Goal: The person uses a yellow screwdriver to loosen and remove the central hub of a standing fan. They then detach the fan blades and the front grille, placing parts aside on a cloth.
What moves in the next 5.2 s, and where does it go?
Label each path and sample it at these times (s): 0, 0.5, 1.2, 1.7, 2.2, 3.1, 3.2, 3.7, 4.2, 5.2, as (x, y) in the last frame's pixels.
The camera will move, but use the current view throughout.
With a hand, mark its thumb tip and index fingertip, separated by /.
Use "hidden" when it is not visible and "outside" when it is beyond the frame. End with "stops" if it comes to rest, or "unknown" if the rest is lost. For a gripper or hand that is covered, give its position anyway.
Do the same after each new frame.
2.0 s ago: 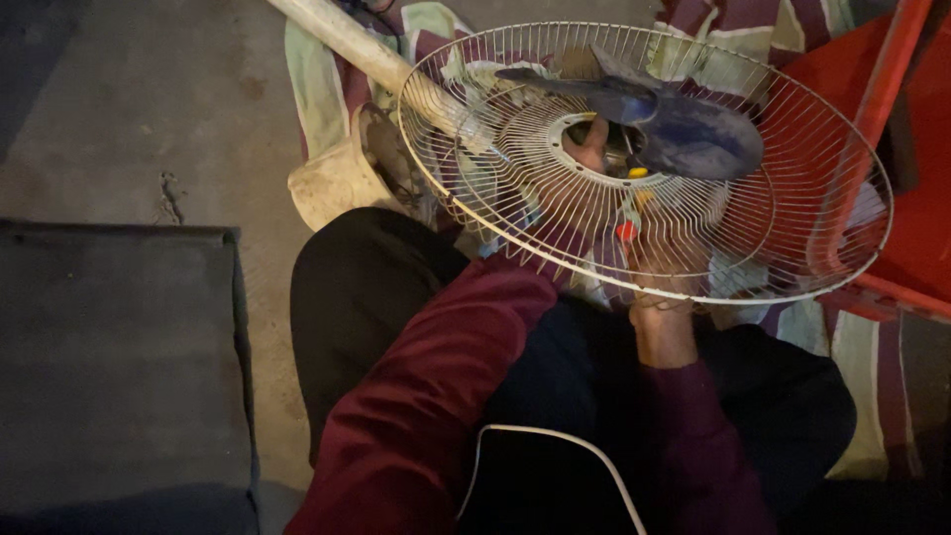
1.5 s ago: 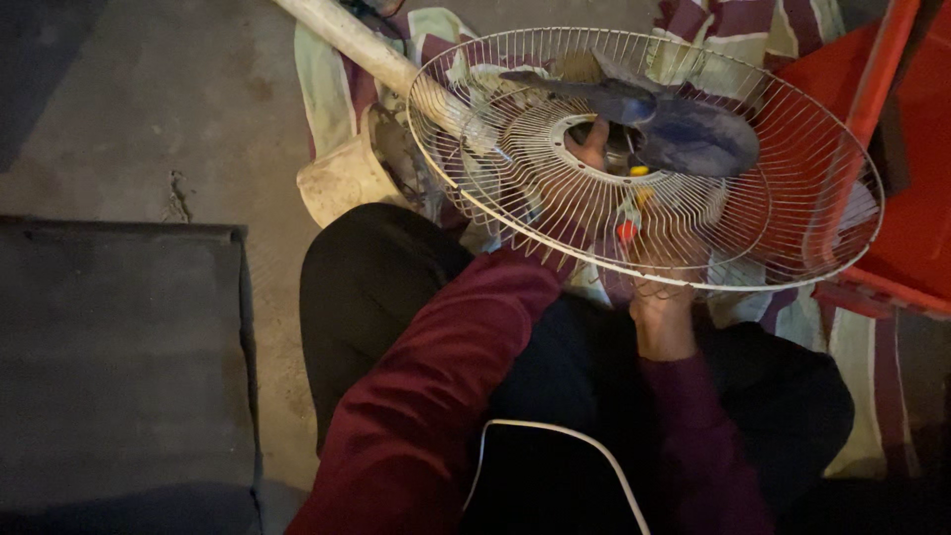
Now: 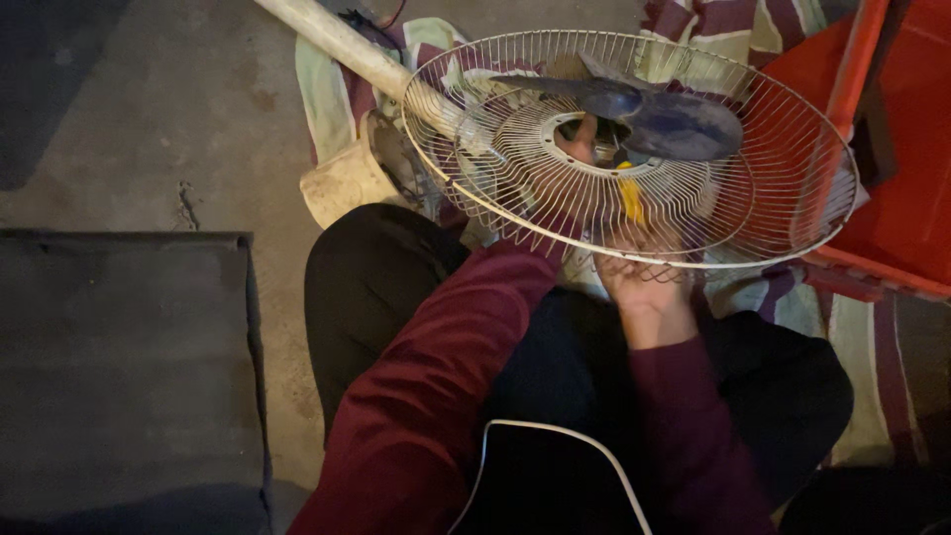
fan head with wire grille, blue blades and motor: (621, 144) (622, 132) (611, 137) (605, 141) (598, 149) (636, 170) (636, 170) (585, 133) (577, 138) (579, 151)
yellow screwdriver: (630, 190) (652, 179) (626, 183) (633, 192) (620, 189) (774, 301) (840, 303) (704, 178) (693, 172) (670, 210)
left hand: (590, 111)/(579, 111) (601, 107)/(587, 108) (595, 116)/(567, 120) (598, 118)/(569, 121) (597, 155)/(578, 154) (684, 285)/(670, 280) (686, 221)/(675, 205) (599, 174)/(560, 166) (617, 118)/(585, 64) (577, 222)/(579, 130)
right hand: (658, 219)/(652, 230) (686, 209)/(674, 226) (654, 217)/(635, 226) (658, 207)/(640, 215) (641, 223)/(627, 229) (820, 350)/(816, 317) (891, 322)/(868, 336) (702, 180)/(722, 177) (686, 201)/(708, 193) (670, 201)/(679, 198)

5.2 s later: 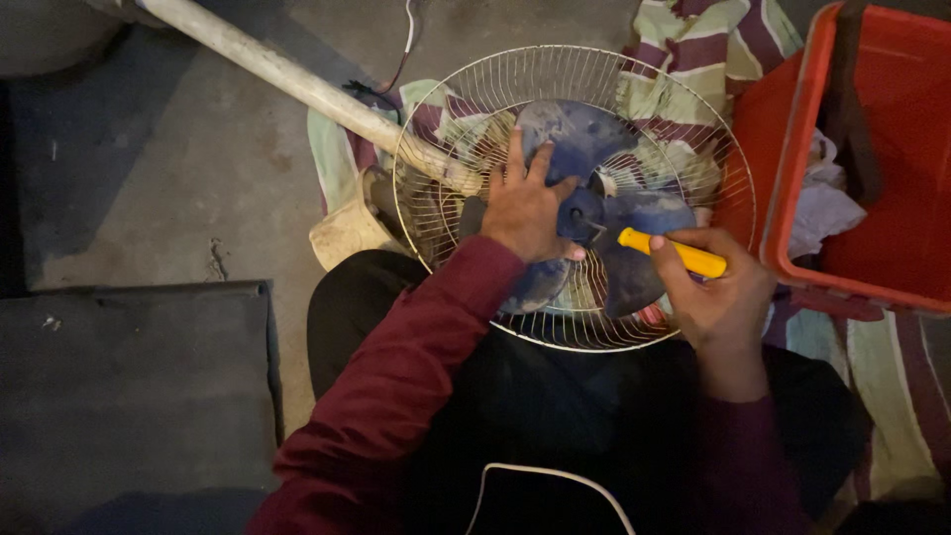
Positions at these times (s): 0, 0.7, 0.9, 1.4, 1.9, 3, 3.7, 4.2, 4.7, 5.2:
fan head with wire grille, blue blades and motor: (574, 198) (576, 196) (577, 195) (577, 196) (574, 199) (573, 201) (616, 166) (625, 52) (593, 107) (579, 104)
yellow screwdriver: (657, 248) (650, 252) (675, 240) (663, 246) (659, 251) (707, 220) (840, 213) (654, 235) (641, 277) (641, 277)
left hand: (579, 263)/(574, 178) (579, 261)/(576, 175) (580, 260)/(577, 175) (580, 261)/(577, 175) (578, 262)/(575, 175) (616, 321)/(608, 256) (649, 201)/(642, 185) (674, 19)/(657, 6) (625, 165)/(626, 143) (567, 215)/(555, 190)
right hand: (653, 240)/(666, 236) (650, 243)/(666, 238) (666, 234)/(684, 233) (665, 238)/(687, 234) (666, 243)/(681, 235) (706, 224)/(726, 219) (826, 254)/(853, 237) (659, 233)/(673, 223) (653, 173)/(713, 119) (600, 237)/(615, 190)

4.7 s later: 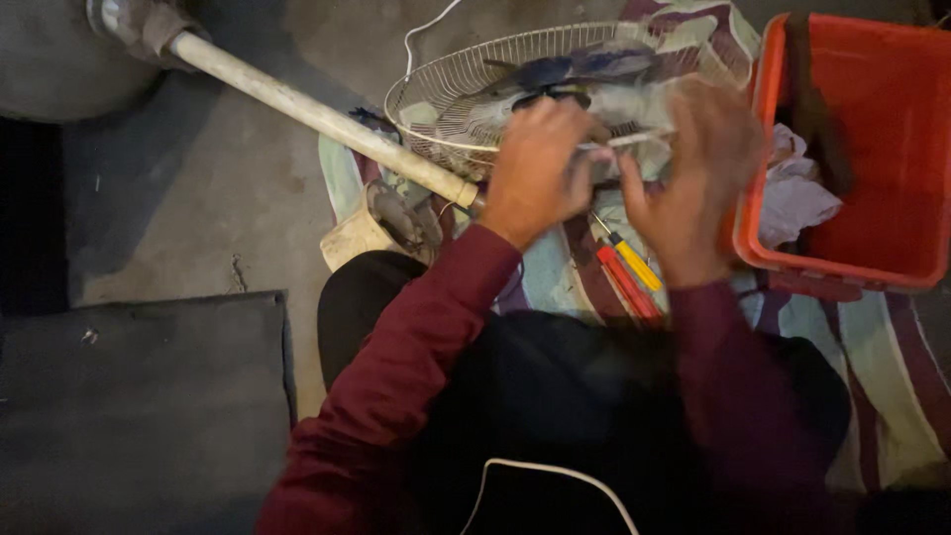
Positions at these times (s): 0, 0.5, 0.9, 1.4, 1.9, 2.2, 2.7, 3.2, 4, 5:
fan head with wire grille, blue blades and motor: (568, 98) (557, 97) (568, 88) (592, 84) (583, 68) (591, 52) (598, 37) (595, 47) (617, 97) (597, 74)
left hand: (601, 148)/(599, 127) (563, 215)/(552, 193) (548, 196)/(541, 197) (504, 110)/(498, 101) (575, 171)/(572, 158) (581, 156)/(577, 137) (581, 205)/(581, 172) (571, 143)/(531, 103) (607, 182)/(570, 152) (569, 127)/(543, 128)
right hand: (630, 159)/(676, 104) (584, 218)/(595, 174) (623, 136)/(649, 135) (814, 73)/(827, 65) (841, 30)/(874, 19) (678, 124)/(704, 105) (643, 58)/(597, 63) (632, 76)/(587, 108) (638, 142)/(614, 170) (592, 179)/(593, 162)

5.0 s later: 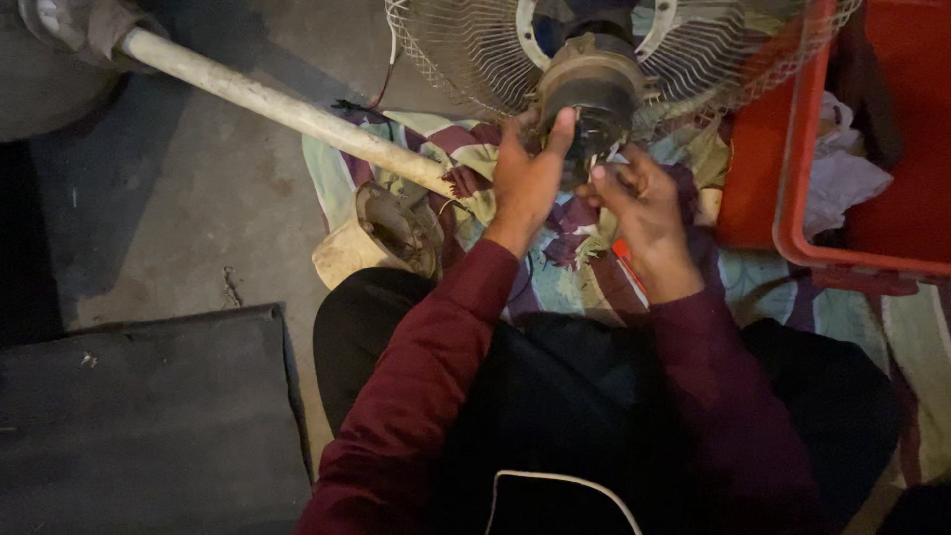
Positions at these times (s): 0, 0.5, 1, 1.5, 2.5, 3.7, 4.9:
fan head with wire grille, blue blades and motor: (597, 52) (566, 58) (541, 63) (555, 63) (553, 60) (556, 56) (564, 56)
short red wire: hidden hidden hidden hidden (657, 153) (622, 136) (597, 158)
left hand: (570, 115)/(541, 115) (565, 119)/(552, 122) (496, 98)/(548, 114) (515, 86)/(566, 103) (509, 86)/(562, 105) (511, 88)/(566, 107) (522, 91)/(580, 109)
right hand: (598, 170)/(598, 149) (584, 182)/(583, 163) (625, 203)/(627, 184) (649, 219)/(653, 205) (666, 162)/(654, 156) (618, 179)/(623, 128) (613, 169)/(610, 164)

